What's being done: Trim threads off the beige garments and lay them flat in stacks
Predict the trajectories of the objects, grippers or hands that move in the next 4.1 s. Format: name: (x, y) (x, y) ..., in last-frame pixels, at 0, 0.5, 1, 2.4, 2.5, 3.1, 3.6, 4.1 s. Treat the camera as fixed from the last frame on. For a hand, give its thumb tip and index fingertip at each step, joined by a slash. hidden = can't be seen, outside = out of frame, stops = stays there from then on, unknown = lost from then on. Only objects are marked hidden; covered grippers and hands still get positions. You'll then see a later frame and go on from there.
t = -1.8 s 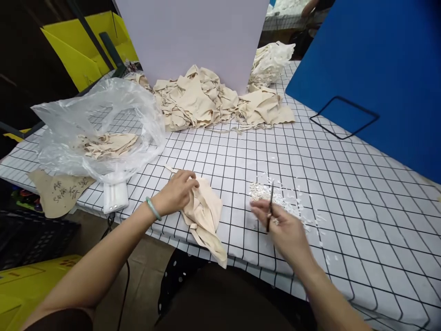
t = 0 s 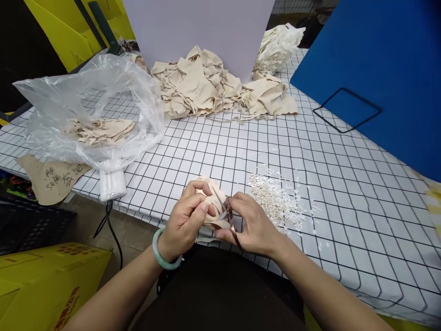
metal scissors: (226, 210) (226, 214) (227, 215) (216, 213) (223, 133) (253, 226) (267, 204) hidden
beige garment: (210, 204) (212, 199) (211, 195) (208, 205) (208, 156) (208, 76) (208, 76) hidden
left hand: (207, 202)/(214, 217) (213, 206)/(218, 224) (218, 210)/(224, 226) (206, 208)/(215, 203) (202, 135)/(207, 128) (256, 218)/(270, 213) (272, 215)/(261, 196) (159, 158)/(164, 145)
right hand: (214, 233)/(231, 222) (214, 235)/(238, 231) (213, 237)/(237, 233) (221, 217)/(216, 211) (222, 143)/(221, 137) (245, 226)/(240, 224) (269, 213)/(268, 204) (168, 166)/(172, 170)

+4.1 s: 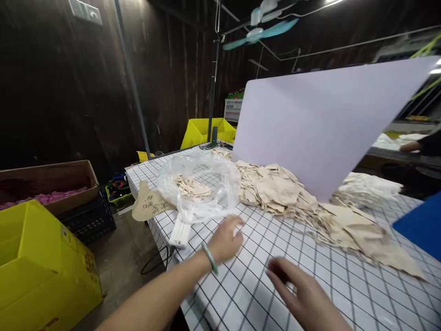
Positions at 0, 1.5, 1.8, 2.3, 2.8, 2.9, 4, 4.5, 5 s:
bunch of beige garments: (192, 188) (232, 248) (242, 265) stops
large clear plastic bag: (198, 184) (198, 184) (198, 185) (198, 181) (206, 191) (207, 191) (207, 160) (199, 187) (198, 173)
left hand: (238, 234)/(245, 225) (184, 196)/(189, 194) (173, 180)/(163, 172) (160, 168)/(153, 157) (157, 178)/(151, 170) (159, 177)/(153, 169) (152, 149)/(146, 143) (141, 158)/(137, 151) (137, 176)/(122, 166)
right hand: (248, 249)/(248, 255) (234, 248)/(233, 243) (229, 190)/(229, 176) (241, 152)/(239, 150) (219, 181)/(209, 178) (210, 189)/(203, 190) unknown

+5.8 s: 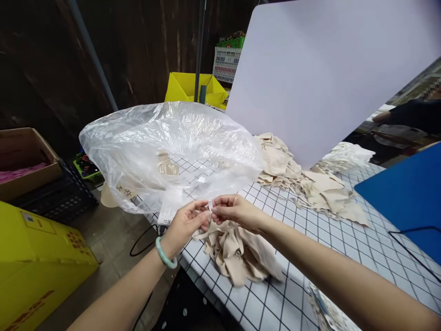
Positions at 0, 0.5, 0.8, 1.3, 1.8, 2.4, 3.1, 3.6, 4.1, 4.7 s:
metal scissors: (324, 311) (324, 311) (324, 311) (323, 319) (344, 330) outside outside stops
bunch of beige garments: (239, 251) (239, 251) (239, 251) (239, 251) (239, 251) (227, 232) (211, 211) stops
beige garment: hidden hidden (253, 234) (253, 234) (253, 234) (248, 230) (305, 225) (273, 256) (264, 292) (247, 276)
left hand: (208, 211)/(208, 205) (265, 261)/(260, 259) outside outside outside (278, 302)/(283, 298) (259, 236)/(264, 245) (259, 227)/(252, 223) (270, 289)/(268, 294) (249, 274)/(238, 273)
right hand: (209, 210)/(210, 210) (279, 269)/(281, 270) outside outside outside (279, 251)/(265, 240) (346, 220)/(361, 231) (326, 329)/(323, 302) outside (279, 279)/(285, 262)

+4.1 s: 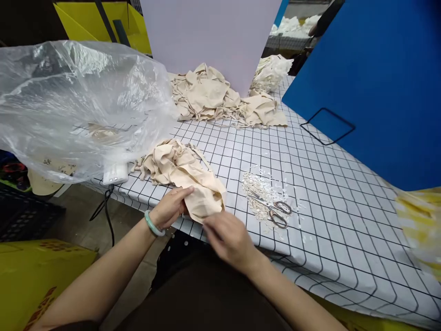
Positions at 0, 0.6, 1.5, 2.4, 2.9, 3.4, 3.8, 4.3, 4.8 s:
metal scissors: (269, 207) (269, 207) (269, 207) (269, 207) (269, 207) (272, 201) (280, 202) (292, 201) (261, 210)
beige garment: (204, 196) (197, 195) (197, 192) (199, 159) (205, 177) (204, 173) (205, 175) (215, 179) (219, 178)
left hand: (198, 188)/(201, 193) (187, 187)/(179, 191) (209, 161)/(211, 161) (208, 126)/(211, 142) (224, 162)/(227, 176) (210, 141)/(214, 156) (239, 178)/(242, 190) (253, 183)/(257, 197) (256, 188)/(257, 203)
right hand: (208, 226)/(201, 223) (215, 183)/(220, 171) (222, 187)/(216, 186) (199, 154)/(199, 141) (191, 178)/(185, 172) (287, 205)/(277, 204) (295, 206)/(287, 204) (286, 208)/(279, 201) (256, 219)/(272, 226)

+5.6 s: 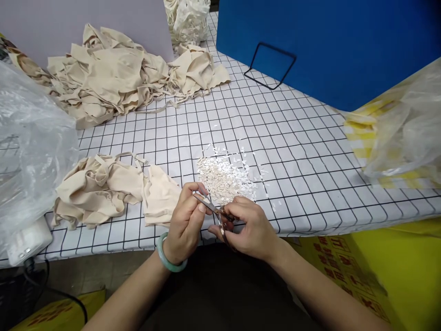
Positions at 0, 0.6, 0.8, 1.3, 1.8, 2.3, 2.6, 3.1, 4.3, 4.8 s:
metal scissors: (217, 212) (230, 210) (246, 202) (228, 189) (163, 158) (155, 224) (132, 163) (126, 204) (108, 219) (196, 220)
beige garment: (161, 196) (166, 195) (165, 195) (147, 207) (171, 217) (155, 200) (139, 207) (124, 216) (93, 234) (121, 229)
left hand: (203, 203)/(210, 217) (213, 201)/(219, 214) (211, 198)/(218, 213) (190, 265)/(189, 286) (138, 218)/(153, 210) (132, 228)/(136, 234) (123, 234)/(136, 239) (113, 233)/(127, 232) (67, 226)/(101, 234) (165, 211)/(182, 224)
right hand: (211, 226)/(231, 230) (220, 218)/(244, 230) (224, 219)/(242, 217) (204, 202)/(210, 192) (170, 168)/(173, 162) (167, 228)/(169, 216) (145, 187)/(150, 171) (136, 212)/(138, 197) (105, 238)/(126, 216) (187, 235)/(203, 222)

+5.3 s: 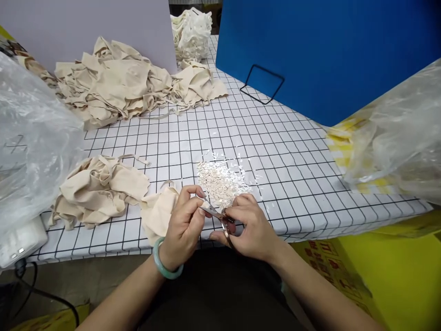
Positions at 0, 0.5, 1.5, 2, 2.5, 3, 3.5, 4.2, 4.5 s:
metal scissors: (220, 216) (224, 215) (163, 230) (141, 16) (145, 150) (213, 178) (186, 196) (172, 212) (160, 200)
beige garment: (160, 213) (165, 210) (161, 232) (104, 46) (96, 71) stops
beige garment: hidden hidden hidden hidden (92, 193) (24, 111) (141, 206) (144, 221) (136, 230)
left hand: (204, 206)/(212, 219) (211, 207)/(219, 218) (163, 243)/(174, 225) (91, 110)/(90, 88) (132, 187)/(140, 187) outside/(22, 116) (156, 222)/(167, 220) (119, 222)/(129, 234) (107, 228)/(120, 236)
right hand: (208, 235)/(234, 232) (213, 229)/(237, 231) (174, 236)/(170, 227) (132, 62)/(139, 47) (142, 160)/(146, 156) (188, 199)/(201, 192) (169, 217)/(174, 202) (168, 233)/(167, 223) (142, 218)/(151, 207)

